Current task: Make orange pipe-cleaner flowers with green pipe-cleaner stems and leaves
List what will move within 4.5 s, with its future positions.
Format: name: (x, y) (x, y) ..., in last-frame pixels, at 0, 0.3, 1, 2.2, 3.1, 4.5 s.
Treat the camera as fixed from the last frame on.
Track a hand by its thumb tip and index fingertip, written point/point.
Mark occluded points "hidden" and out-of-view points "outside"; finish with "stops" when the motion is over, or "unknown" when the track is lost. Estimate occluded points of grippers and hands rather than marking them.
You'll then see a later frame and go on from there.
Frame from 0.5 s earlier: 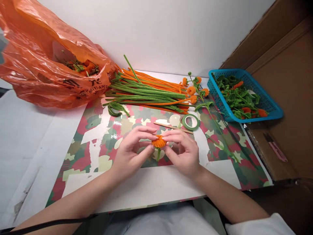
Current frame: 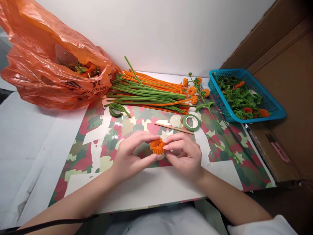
orange pipe-cleaner flower with green stem: (157, 146) (157, 146) (160, 151) (157, 153) (158, 148) (159, 142)
left hand: (158, 152)/(161, 140) (157, 152)/(161, 141) (154, 147)/(160, 146) (156, 150)/(157, 151) (154, 145)/(155, 146) (158, 142)/(155, 152)
right hand: (166, 147)/(165, 152) (165, 147)/(164, 153) (163, 151)/(159, 148) (159, 149)/(157, 151) (159, 144)/(158, 146) (162, 143)/(157, 145)

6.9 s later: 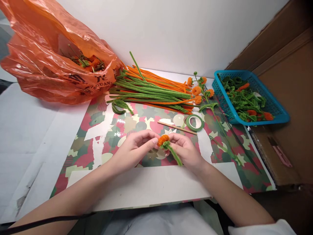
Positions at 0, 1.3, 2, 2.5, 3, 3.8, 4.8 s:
left hand: (160, 139)/(162, 145) (160, 142)/(159, 150) (163, 142)/(162, 146) (165, 147)/(162, 146) (165, 143)/(164, 147) (165, 144)/(164, 150) (166, 147)/(163, 153)

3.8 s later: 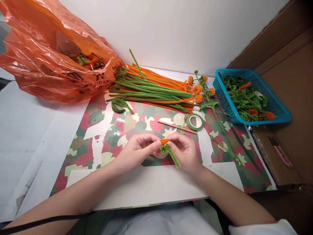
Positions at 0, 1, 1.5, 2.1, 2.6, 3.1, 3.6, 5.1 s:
orange pipe-cleaner flower with green stem: (165, 146) (166, 149) (166, 146) (165, 148) (164, 151) (164, 152) (164, 153) (164, 150)
left hand: (165, 143)/(164, 149) (166, 147)/(163, 152) (165, 144)/(164, 150) (165, 144)/(162, 151) (166, 147)/(161, 153) (167, 146)/(161, 154) (166, 149)/(160, 155) (164, 148)/(161, 151)
right hand: (167, 142)/(164, 143) (167, 145)/(165, 147) (166, 141)/(163, 143) (165, 144)/(161, 144) (164, 147)/(159, 145) (164, 147)/(159, 145) (162, 149)/(158, 147) (164, 146)/(161, 144)

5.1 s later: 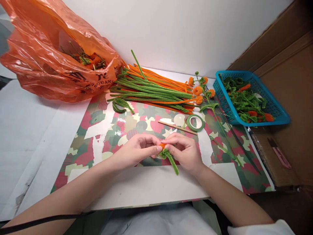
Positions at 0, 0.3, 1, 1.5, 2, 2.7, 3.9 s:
orange pipe-cleaner flower with green stem: (164, 150) (163, 139) (162, 140) (164, 139) (162, 141) (161, 138) (162, 141)
left hand: (164, 148)/(162, 151) (162, 139)/(162, 143) (165, 144)/(161, 141) (166, 142)/(162, 139) (162, 147)/(162, 144) (164, 142)/(162, 137) (162, 141)/(164, 136)
right hand: (164, 146)/(161, 144) (169, 140)/(164, 134) (164, 143)/(163, 137) (167, 143)/(167, 143) (165, 144)/(166, 145) (168, 142)/(162, 139) (162, 145)/(161, 137)

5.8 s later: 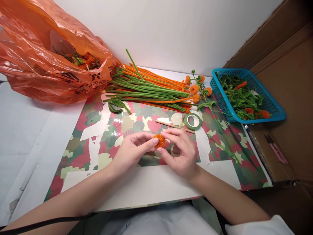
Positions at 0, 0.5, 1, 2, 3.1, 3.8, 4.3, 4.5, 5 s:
orange pipe-cleaner flower with green stem: (159, 141) (161, 140) (162, 141) (158, 143) (160, 150) (157, 152) (152, 137) (152, 136) (157, 146)
left hand: (161, 139)/(160, 141) (157, 143)/(161, 143) (157, 144)/(162, 146) (156, 142)/(153, 154) (164, 154)/(168, 144) (164, 153)/(164, 148) (153, 136)/(155, 131) (149, 128)/(157, 129) (159, 135)/(152, 144)
right hand: (161, 146)/(161, 137) (160, 145)/(161, 149) (160, 145)/(161, 149) (163, 150)/(168, 155) (163, 148)/(172, 158) (163, 149)/(170, 159) (163, 149)/(162, 148) (156, 154)/(158, 159) (159, 148)/(155, 146)

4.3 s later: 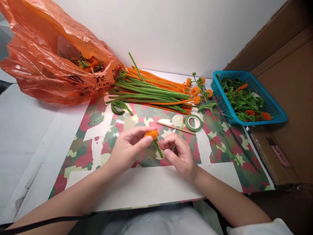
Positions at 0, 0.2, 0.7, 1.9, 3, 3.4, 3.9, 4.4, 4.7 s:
orange pipe-cleaner flower with green stem: (153, 138) (154, 137) (158, 147) (160, 150) (158, 144) (159, 142) (159, 142) (159, 142) hidden
thin green floral wire: hidden hidden hidden hidden hidden hidden (214, 143) (236, 151) (186, 166)
left hand: (154, 137)/(156, 132) (151, 129)/(158, 130) (160, 136)/(153, 145) (160, 149)/(153, 157) (153, 140)/(157, 142) (148, 140)/(155, 136) (152, 139)/(156, 138) (153, 142)/(154, 142) (184, 182)/(180, 171)
right hand: (164, 150)/(163, 149) (157, 155)/(159, 160) (160, 149)/(156, 147) (165, 150)/(167, 155) (162, 143)/(159, 146) (214, 111)/(211, 111) (211, 139)/(214, 142) (233, 143)/(227, 139) (192, 165)/(186, 172)

